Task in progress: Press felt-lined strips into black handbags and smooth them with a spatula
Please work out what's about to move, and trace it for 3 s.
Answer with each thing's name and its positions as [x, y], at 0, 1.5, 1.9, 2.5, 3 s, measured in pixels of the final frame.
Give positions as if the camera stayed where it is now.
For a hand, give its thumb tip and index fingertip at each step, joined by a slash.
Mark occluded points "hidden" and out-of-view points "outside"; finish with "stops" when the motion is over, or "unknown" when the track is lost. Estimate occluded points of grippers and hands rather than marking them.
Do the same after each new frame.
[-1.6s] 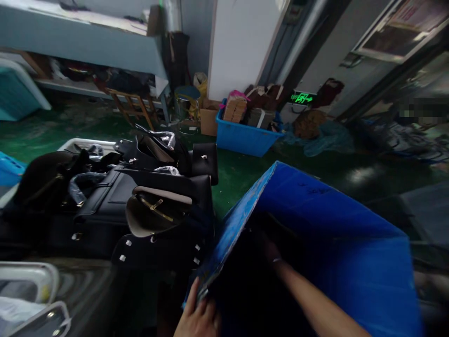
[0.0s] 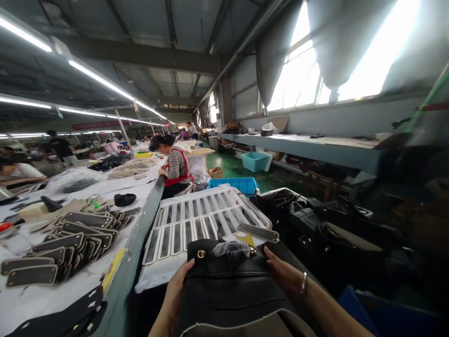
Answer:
black handbag with cream lining: [230, 292] [220, 293] stops

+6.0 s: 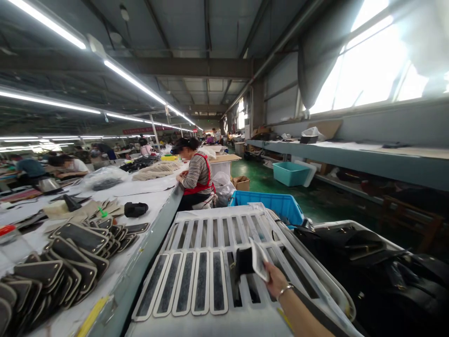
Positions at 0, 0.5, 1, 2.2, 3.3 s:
cream-edged felt-lined strip: [253, 261] [232, 304] hidden hidden hidden
right hand: [254, 261]/[254, 263] [247, 274]/[236, 276] unknown

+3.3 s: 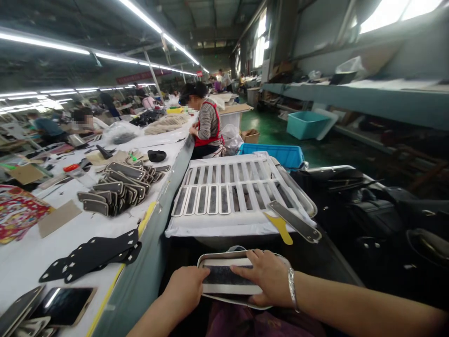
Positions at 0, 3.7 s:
black handbag with cream lining: [235, 286] [245, 278]
cream-edged felt-lined strip: [232, 276] [244, 274]
left hand: [202, 281]/[211, 277] [238, 294]/[248, 283]
right hand: [252, 304]/[232, 268] [291, 248]/[294, 255]

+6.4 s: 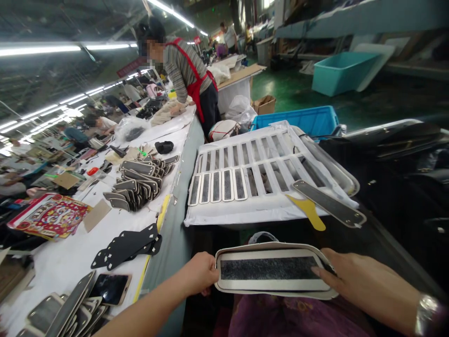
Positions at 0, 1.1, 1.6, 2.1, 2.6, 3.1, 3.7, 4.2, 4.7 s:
cream-edged felt-lined strip: [271, 269] [275, 270] [275, 269] [262, 269] [280, 267] [279, 265] [282, 265] stops
left hand: [220, 276]/[213, 281] [222, 269]/[217, 280] [223, 271]/[220, 278] [224, 267]/[221, 276] [223, 269]/[221, 275] [220, 272]/[221, 275] [224, 265]/[220, 274] stops
right hand: [317, 265]/[324, 265] [327, 262]/[326, 270] unknown

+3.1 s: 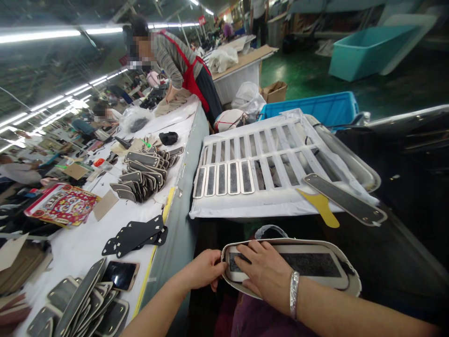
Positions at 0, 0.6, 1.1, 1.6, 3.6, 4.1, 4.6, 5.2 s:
black handbag with cream lining: [289, 272] [291, 272] [291, 273] [292, 273] [273, 277] [273, 268] [271, 270] [269, 269]
cream-edged felt-lined strip: [290, 264] [293, 264] [292, 264] [294, 264] [271, 270] [272, 263] [268, 266] [267, 266]
left hand: [227, 268]/[227, 271] [230, 261]/[227, 269] [236, 259]/[227, 269] [232, 260]/[227, 269] unknown
right hand: [244, 282]/[235, 262] [245, 281]/[243, 259] [246, 282]/[243, 259] [245, 283]/[235, 257] [351, 269]/[353, 281] [348, 269]/[363, 290] [354, 270]/[359, 291] [345, 278]/[351, 291]

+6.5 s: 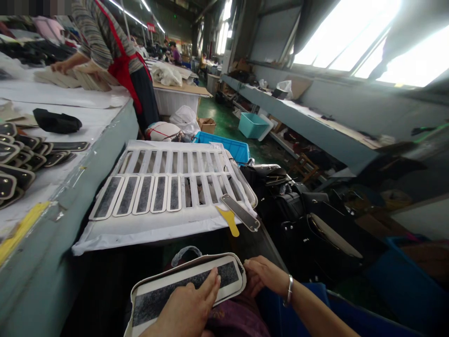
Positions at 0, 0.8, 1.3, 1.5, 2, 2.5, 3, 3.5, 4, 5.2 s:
black handbag with cream lining: [186, 292] [186, 291] [188, 294] [197, 293] [192, 293] [193, 299] [196, 306] [199, 307] [196, 309] [199, 302]
cream-edged felt-lined strip: [184, 289] [184, 287] [195, 289] [197, 287] [191, 287] [193, 293] [196, 298] [200, 302] [196, 303] [204, 292]
left hand: outside/[219, 279] outside/[219, 277] [203, 336]/[207, 266] [118, 285]/[120, 290] [138, 299]/[127, 299] [160, 291]/[166, 256] [206, 282]/[226, 270] [218, 278]/[226, 274] [217, 279]/[223, 261] [196, 285]/[212, 264]
right hand: [244, 261]/[240, 277] [235, 269]/[245, 272] [231, 274]/[244, 272] [231, 274]/[242, 275] [227, 273]/[241, 272] [240, 265]/[235, 251] [235, 278]/[226, 266] [234, 263]/[227, 267] [232, 265]/[235, 274] [215, 273]/[205, 271]

